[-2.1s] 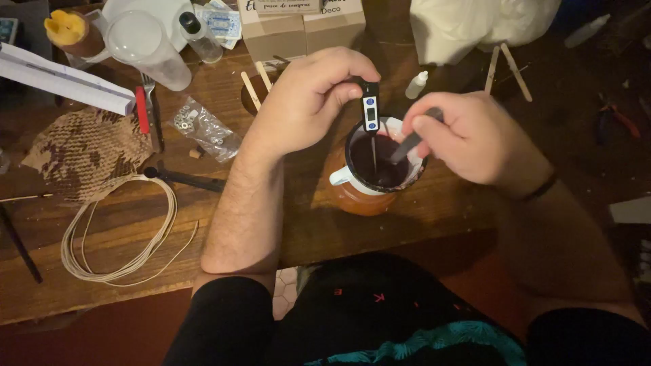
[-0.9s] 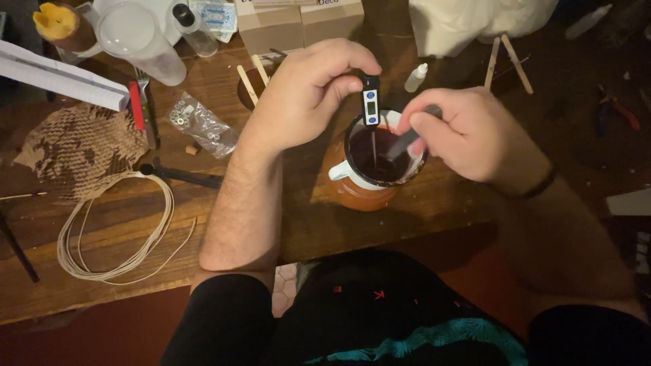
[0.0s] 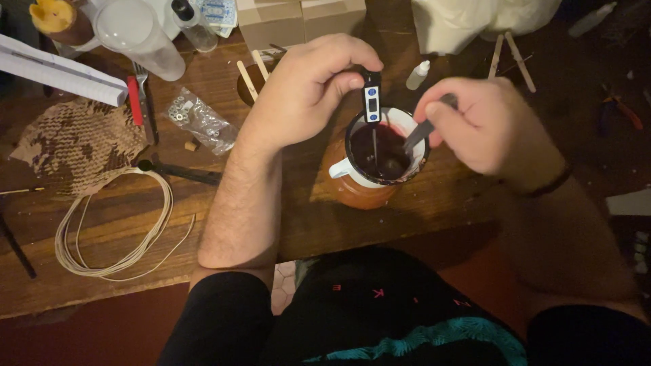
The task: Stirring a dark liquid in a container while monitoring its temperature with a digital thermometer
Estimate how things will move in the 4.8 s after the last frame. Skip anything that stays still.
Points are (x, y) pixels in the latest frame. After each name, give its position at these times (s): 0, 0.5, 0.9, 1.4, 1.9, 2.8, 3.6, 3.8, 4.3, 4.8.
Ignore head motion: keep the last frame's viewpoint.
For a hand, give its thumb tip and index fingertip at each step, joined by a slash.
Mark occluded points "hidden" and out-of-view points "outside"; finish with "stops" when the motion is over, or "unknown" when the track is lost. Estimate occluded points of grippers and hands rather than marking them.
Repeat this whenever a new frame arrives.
digital probe thermometer: (372, 104) (365, 90) (366, 93) (365, 96) (365, 97) (361, 90) (371, 84) (376, 85) (381, 82) (383, 83)
metal stirring spoon: (423, 129) (422, 115) (426, 121) (410, 124) (414, 136) (418, 135) stops
left hand: (364, 72)/(374, 69) (355, 60)/(365, 53) (352, 60)/(365, 56) (357, 68)/(368, 56) (358, 70)/(369, 59) (349, 72)/(356, 58) (350, 65)/(372, 52) (351, 63)/(379, 49) (342, 71)/(390, 42) (344, 69)/(392, 40)
right hand: (433, 107)/(419, 125) (438, 92)/(418, 106) (449, 101)/(428, 113) (432, 106)/(416, 112) (429, 113)/(414, 124) (470, 114)/(438, 95) (526, 159)/(525, 141) (527, 155)/(523, 143) (529, 155)/(519, 143) (536, 150)/(520, 145)

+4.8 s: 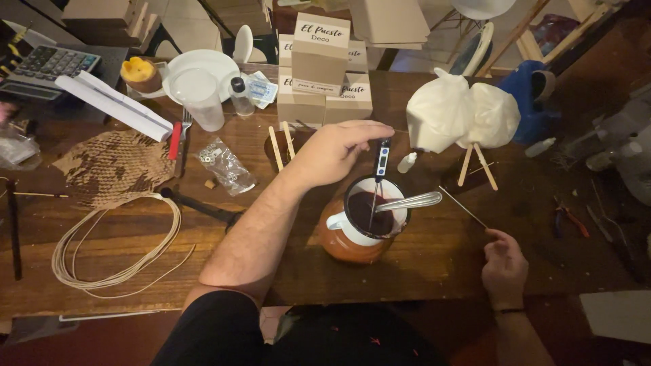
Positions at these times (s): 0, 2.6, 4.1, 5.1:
left hand: (355, 147)/(392, 133) (306, 236)/(319, 275) (379, 244)/(386, 229) (340, 234)/(364, 233)
right hand: (501, 238)/(489, 233) (504, 241)/(493, 235) (508, 232)/(499, 221) (489, 254)/(479, 245)

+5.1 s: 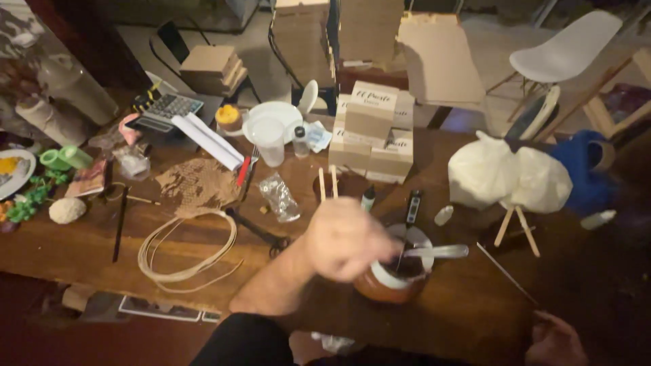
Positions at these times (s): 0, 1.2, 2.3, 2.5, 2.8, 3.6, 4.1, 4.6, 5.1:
left hand: (376, 246)/(396, 250) (368, 266)/(368, 245) (371, 259)/(365, 252) (371, 260)/(364, 253) (371, 260)/(365, 252) (371, 256)/(365, 251) (371, 255)/(366, 252) (373, 257)/(371, 248) (379, 242)/(379, 238)
right hand: (545, 322)/(533, 309) (553, 301)/(535, 297) (553, 298)/(536, 295) (549, 302)/(538, 295) (554, 299)/(537, 295) stops

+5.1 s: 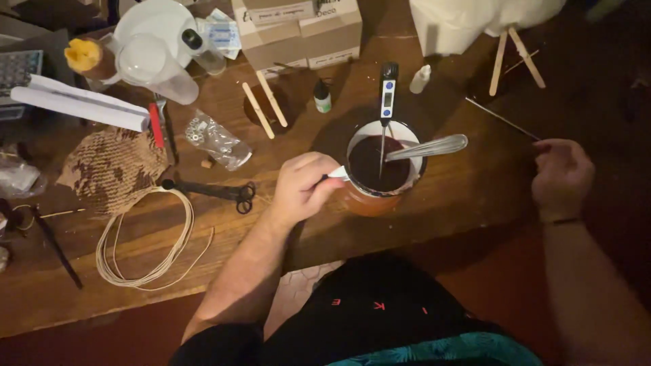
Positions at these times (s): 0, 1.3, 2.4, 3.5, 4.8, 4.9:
digital probe thermometer: (388, 99) (388, 99) (352, 112) (344, 121) stops
metal stirring spoon: (426, 149) (426, 149) (426, 149) (383, 140) (390, 150) (396, 150)
left hand: (341, 181)/(341, 171) (326, 124)/(334, 112) (337, 108)/(345, 71) (329, 121)/(332, 81) stops
right hand: (561, 139)/(540, 145) (563, 150)/(535, 150) (530, 148)/(519, 139) (390, 115)/(383, 105) (396, 123)/(390, 117) (399, 121)/(392, 114)

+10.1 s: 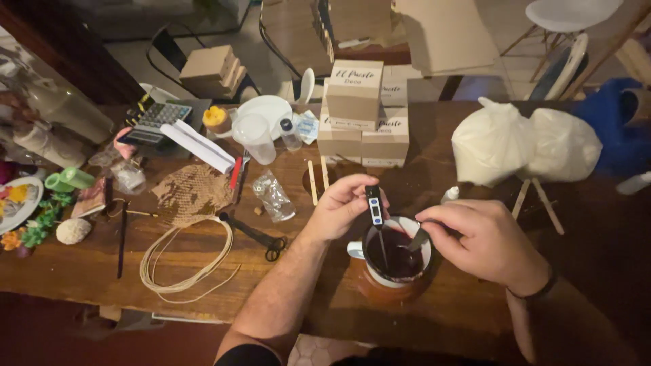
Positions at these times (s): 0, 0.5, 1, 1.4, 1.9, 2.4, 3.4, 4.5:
metal stirring spoon: (419, 238) (417, 233) (411, 235) (413, 234) (409, 238) (406, 237) (406, 240) (414, 249)

